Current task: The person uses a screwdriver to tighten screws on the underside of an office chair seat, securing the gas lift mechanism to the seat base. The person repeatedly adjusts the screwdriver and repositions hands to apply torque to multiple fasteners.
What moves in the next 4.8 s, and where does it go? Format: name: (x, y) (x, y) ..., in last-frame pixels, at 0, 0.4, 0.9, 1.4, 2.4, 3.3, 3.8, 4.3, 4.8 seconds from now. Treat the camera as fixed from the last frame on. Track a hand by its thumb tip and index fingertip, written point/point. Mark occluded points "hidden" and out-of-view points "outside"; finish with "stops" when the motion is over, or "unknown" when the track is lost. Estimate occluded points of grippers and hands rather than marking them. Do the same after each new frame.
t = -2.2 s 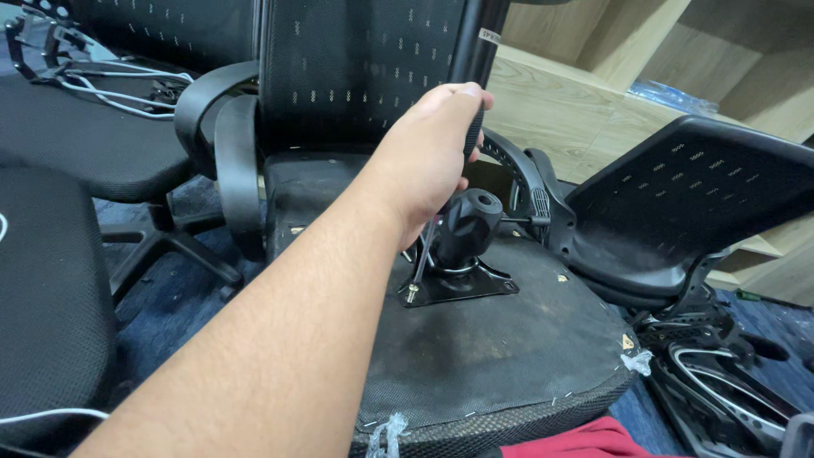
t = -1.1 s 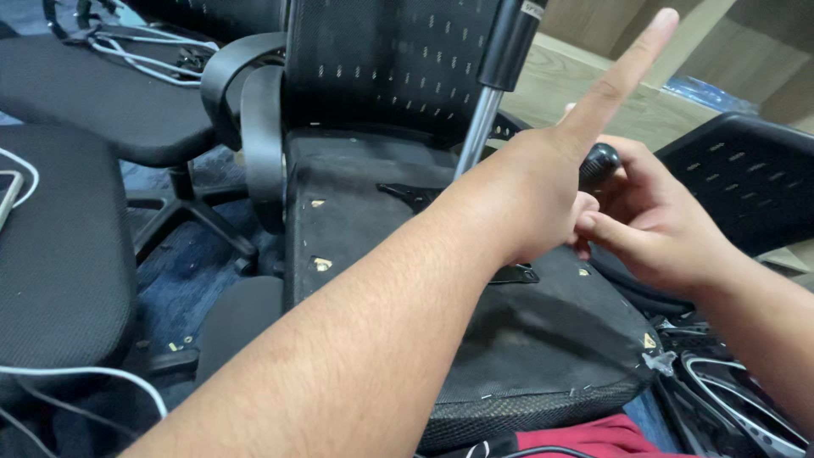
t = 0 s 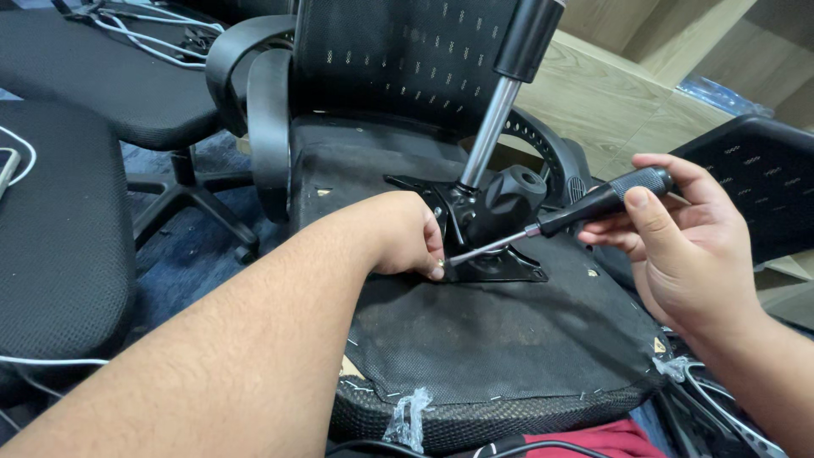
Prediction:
black-handled screwdriver: (567, 218) (560, 217) (503, 166) (504, 169) (501, 170) (501, 169) (492, 173) (548, 167) (535, 175)
right hand: (640, 196)/(638, 162) (627, 195)/(627, 158) (539, 116)/(521, 73) (520, 117)/(520, 109) (516, 98)/(512, 98) (523, 97)/(517, 101) (528, 138)/(514, 114) (595, 107)/(588, 107) (576, 117)/(573, 123)

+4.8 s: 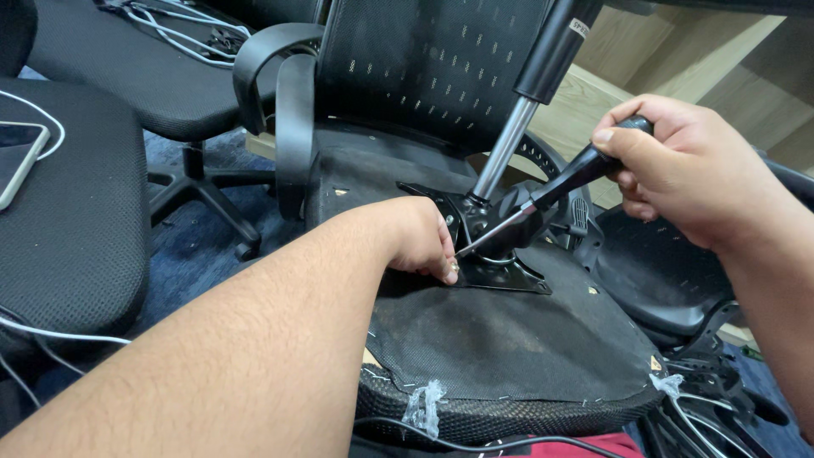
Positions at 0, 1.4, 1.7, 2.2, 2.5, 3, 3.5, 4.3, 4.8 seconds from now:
black-handled screwdriver: (556, 190) (547, 192) (529, 182) (509, 181) (511, 177) (515, 178) (511, 176) (525, 182) (519, 180)
right hand: (600, 137)/(596, 143) (581, 136)/(581, 146) (550, 110)/(558, 134) (528, 107)/(534, 106) (537, 124)/(525, 116) (536, 125)/(536, 118) (528, 126)/(528, 115) (537, 117)/(539, 123) (525, 121)/(532, 114)

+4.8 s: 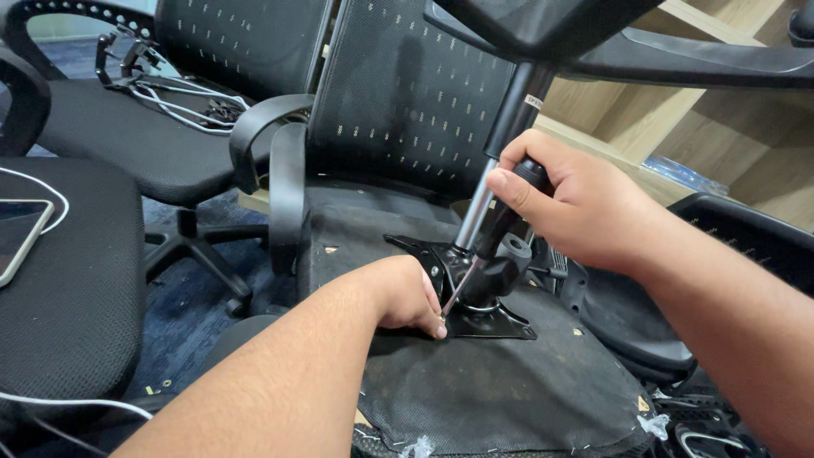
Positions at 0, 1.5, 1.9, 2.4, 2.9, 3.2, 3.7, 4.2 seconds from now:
black-handled screwdriver: (492, 238) (482, 252) (551, 243) (600, 320) (589, 322) (589, 319) (573, 325) (569, 324)
left hand: (438, 338)/(436, 325) (438, 339)/(439, 326) (436, 340)/(442, 329) (432, 339)/(434, 336) (460, 339)/(443, 314) (452, 316)/(457, 307) (462, 341)/(463, 329) (456, 340)/(453, 331)
right hand: (493, 186)/(500, 179) (505, 222)/(501, 198) (597, 198)/(592, 182) (657, 285)/(642, 268) (646, 291)/(632, 272) (649, 287)/(635, 270) (628, 295)/(614, 282) (627, 295)/(613, 281)

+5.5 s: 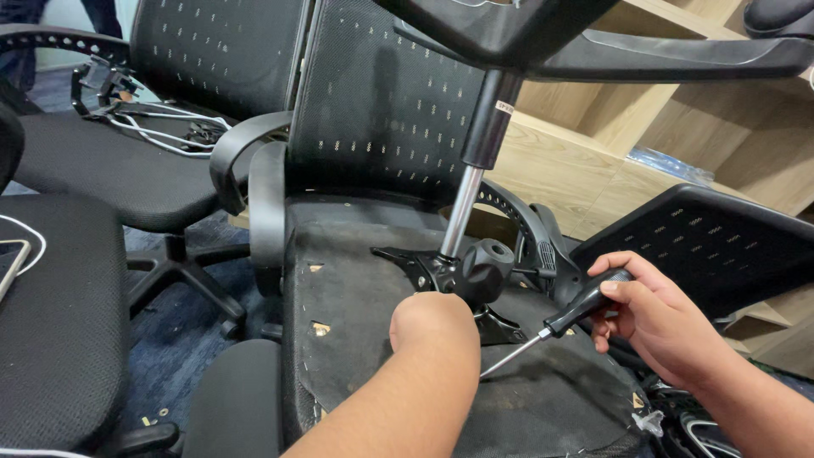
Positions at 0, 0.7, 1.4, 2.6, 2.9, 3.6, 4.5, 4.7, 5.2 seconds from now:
black-handled screwdriver: (558, 323) (576, 295) (573, 294) (559, 302) (547, 319) (545, 328) (566, 292) (575, 277) (559, 287)
brass-colored screw: hidden hidden hidden (418, 295) (411, 289) hidden hidden (400, 264) (400, 257)
left hand: (448, 354)/(442, 349) (426, 340)/(434, 328) (431, 352)/(432, 341) (408, 285)/(411, 276) (402, 289)/(407, 280) (409, 293)/(405, 288) (393, 292)/(397, 268) (394, 290)/(397, 271) (396, 288)/(401, 287)
right hand: (608, 287)/(594, 276) (631, 263)/(609, 266) (629, 262)/(609, 268) (611, 278)/(593, 286) (598, 283)/(585, 295) (595, 287)/(582, 295) (624, 269)/(611, 275) (635, 262)/(622, 273) (611, 278)/(601, 273)

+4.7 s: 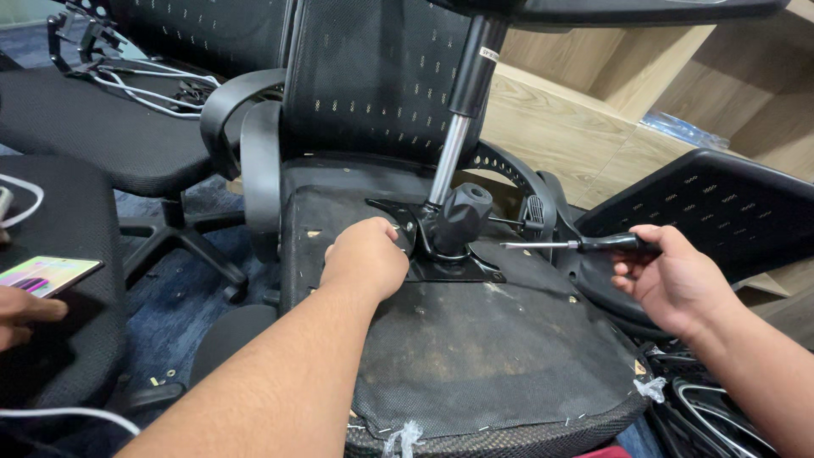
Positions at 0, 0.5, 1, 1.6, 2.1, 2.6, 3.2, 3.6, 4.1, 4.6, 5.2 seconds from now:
black-handled screwdriver: (576, 244) (560, 254) (560, 254) (519, 275) (521, 277) (529, 288) (532, 294) (544, 278) (550, 265) (543, 250) (531, 247)
left hand: (391, 257)/(393, 238) (393, 256)/(398, 255) (407, 253)/(399, 259) (433, 275)/(410, 271) (402, 269)/(401, 268) (400, 286)/(401, 274) (407, 301)/(411, 291) (409, 293)/(414, 285) (408, 284)/(407, 275) (405, 282)/(408, 273) (408, 284)/(413, 278)
right hand: (639, 228)/(626, 239) (614, 244)/(603, 239) (615, 241)/(604, 239) (543, 297)/(532, 289) (540, 297)/(536, 284) (553, 308)/(542, 293) (553, 316)/(547, 303) (557, 294)/(556, 302) (563, 289)/(562, 295) (539, 278)/(522, 260) (529, 268)/(513, 264)

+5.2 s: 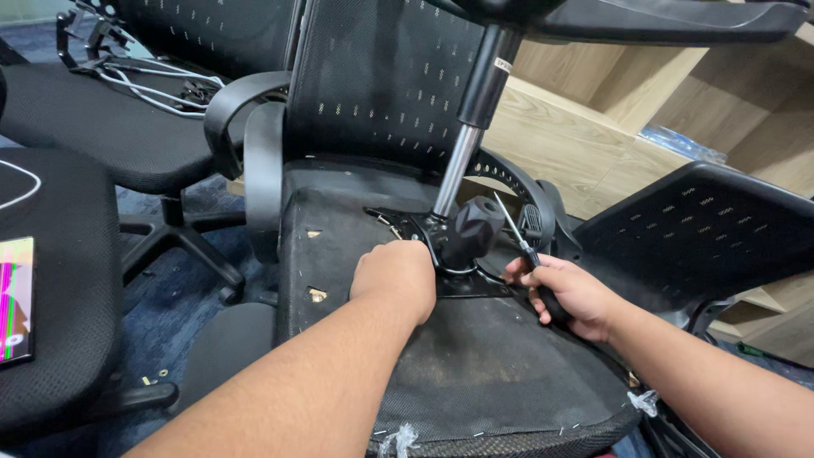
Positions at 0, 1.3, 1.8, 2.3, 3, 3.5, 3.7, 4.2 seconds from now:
black-handled screwdriver: (529, 257) (535, 257) (534, 255) (535, 254) (545, 256) (545, 251) (549, 247) (543, 260)
chair base with gas lift and mounting plate: (438, 218) (446, 228) stops
left hand: (407, 290)/(412, 284) (411, 302)/(412, 300) (416, 292)/(419, 285) (408, 309)/(414, 303) (410, 309)/(416, 302) (417, 301)/(422, 298) (419, 300)/(424, 300) (411, 311)/(421, 303)
right hand: (527, 278)/(511, 273) (527, 280)/(518, 281) (526, 278)/(518, 278) (528, 277)/(523, 282) (530, 280)/(522, 265) (531, 272)/(525, 278) (532, 267)/(524, 277) (530, 280)/(517, 289)

